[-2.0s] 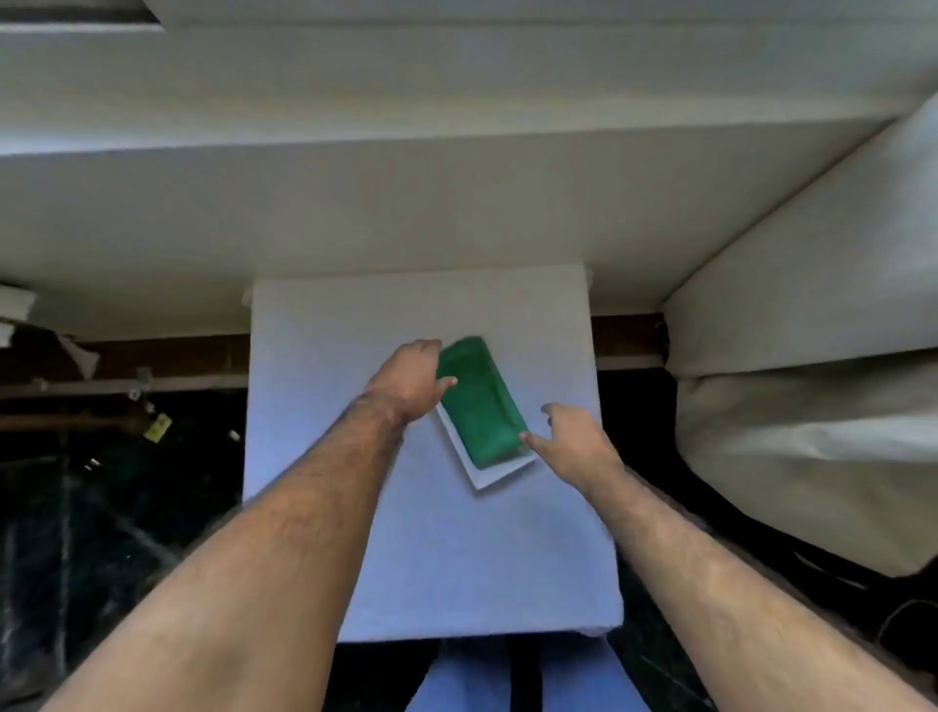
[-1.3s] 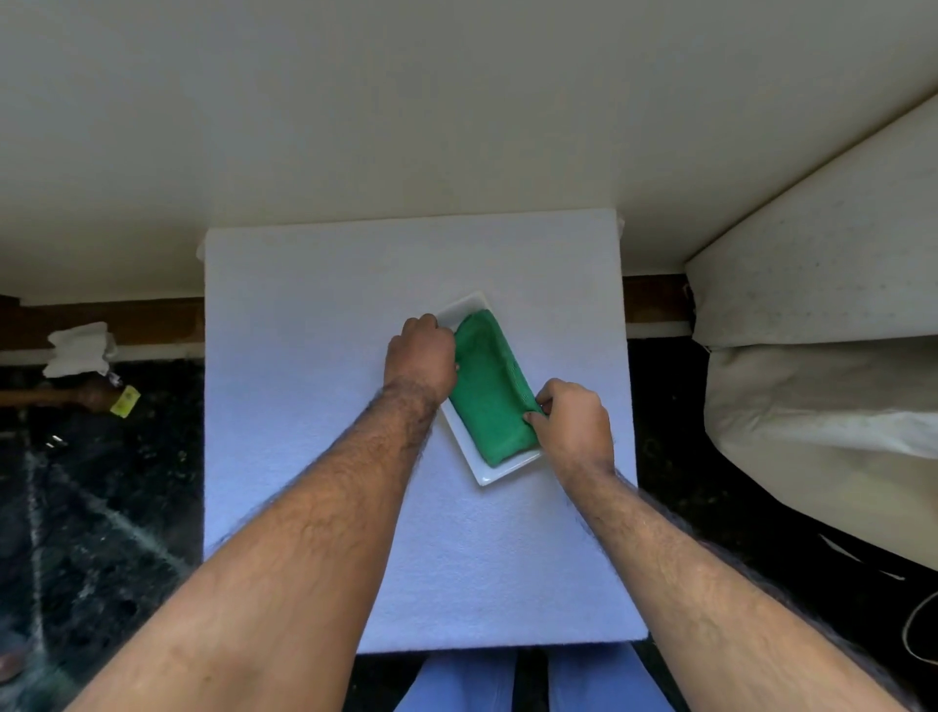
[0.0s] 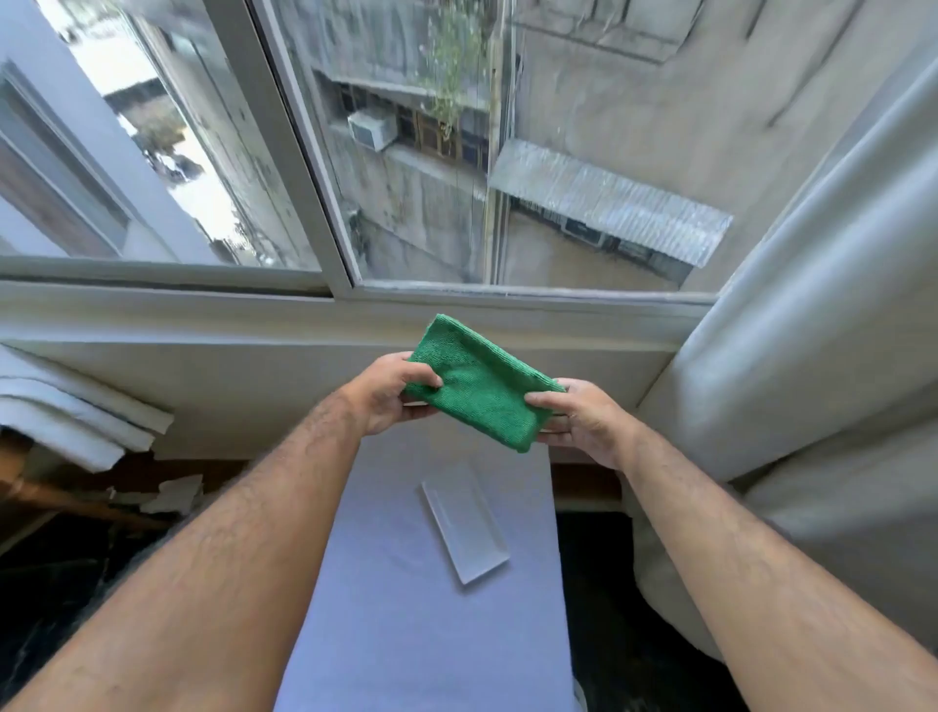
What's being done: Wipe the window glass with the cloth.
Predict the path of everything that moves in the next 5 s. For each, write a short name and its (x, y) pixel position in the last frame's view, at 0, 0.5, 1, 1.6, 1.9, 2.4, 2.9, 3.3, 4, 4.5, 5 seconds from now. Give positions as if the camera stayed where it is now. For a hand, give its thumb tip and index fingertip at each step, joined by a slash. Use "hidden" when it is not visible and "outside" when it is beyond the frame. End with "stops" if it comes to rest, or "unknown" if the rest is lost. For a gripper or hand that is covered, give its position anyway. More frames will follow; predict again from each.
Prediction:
folded green cloth: (482, 383) (482, 147) outside hidden hidden hidden hidden hidden hidden hidden outside
left hand: (439, 388)/(446, 370) (425, 98)/(435, 53) outside unknown
right hand: (526, 404)/(520, 396) (556, 191)/(546, 181) outside unknown

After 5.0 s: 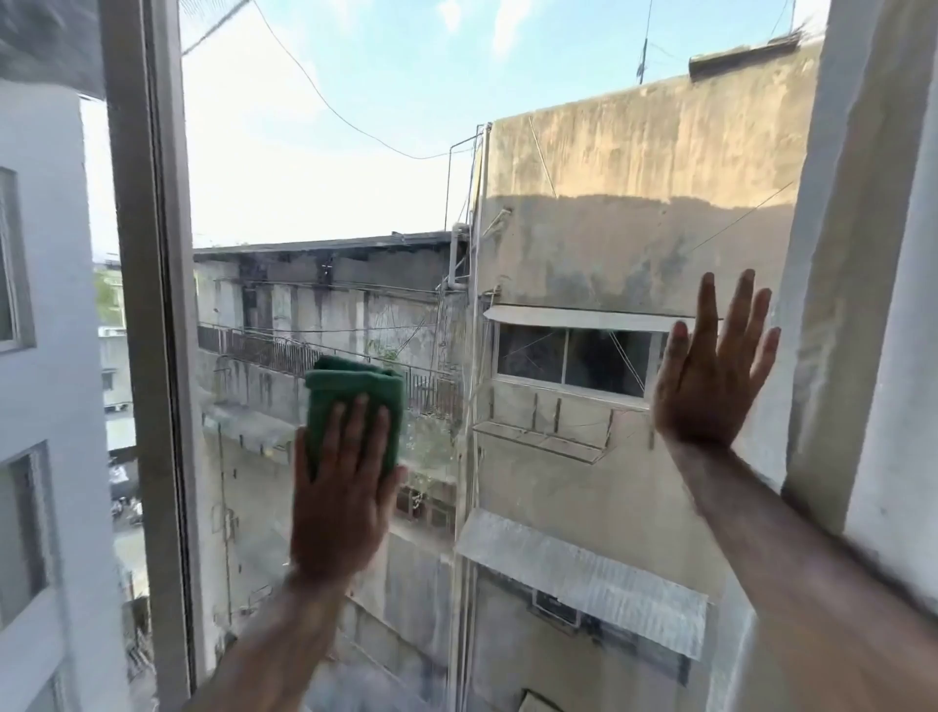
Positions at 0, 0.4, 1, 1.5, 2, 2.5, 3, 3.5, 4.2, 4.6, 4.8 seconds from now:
folded green cloth: (352, 430) (439, 235) (279, 207) (381, 419) (499, 186) (304, 348) (555, 272) (326, 206) (395, 373) (412, 388) (413, 393)
left hand: (398, 460)/(374, 407) (502, 259)/(463, 207) (351, 210)/(291, 173) (428, 467)/(406, 400) (575, 222)/(528, 158) (361, 375)/(328, 319) (603, 326)/(590, 257) (392, 218)/(338, 171) (459, 409)/(421, 348) (415, 337)/(393, 260) (412, 334)/(410, 268)

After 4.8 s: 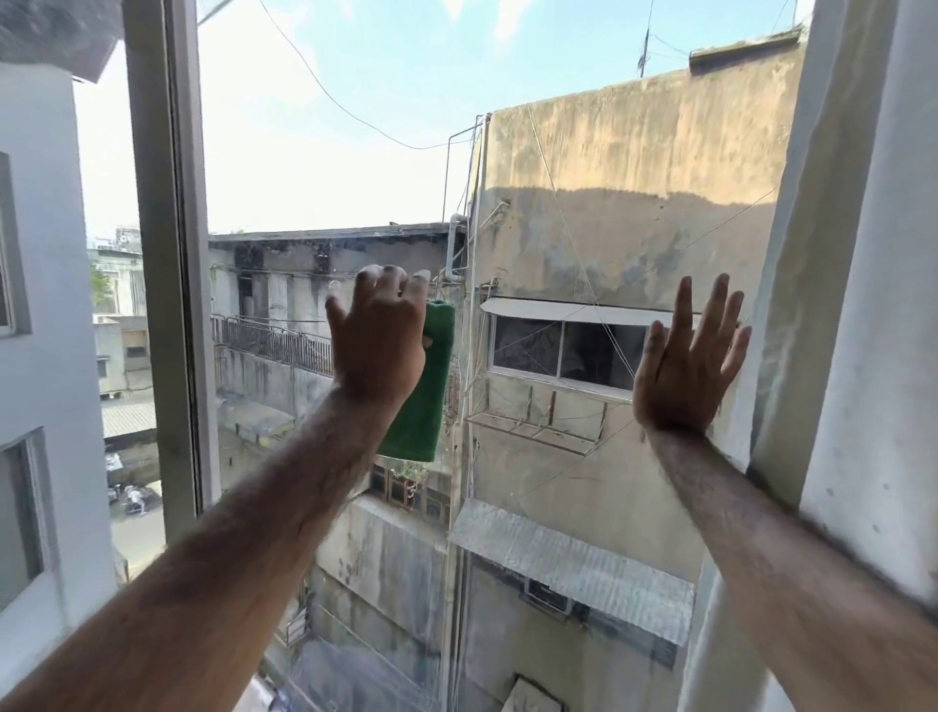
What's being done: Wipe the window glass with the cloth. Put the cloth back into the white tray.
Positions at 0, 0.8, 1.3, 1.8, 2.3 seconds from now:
folded green cloth: (415, 382) (422, 433) (351, 633) outside outside
left hand: (415, 327)/(414, 265) (411, 368)/(381, 352) (297, 554)/(283, 587) outside outside
right hand: (667, 322)/(700, 276) (435, 478)/(439, 453) (402, 643)/(399, 628) outside outside

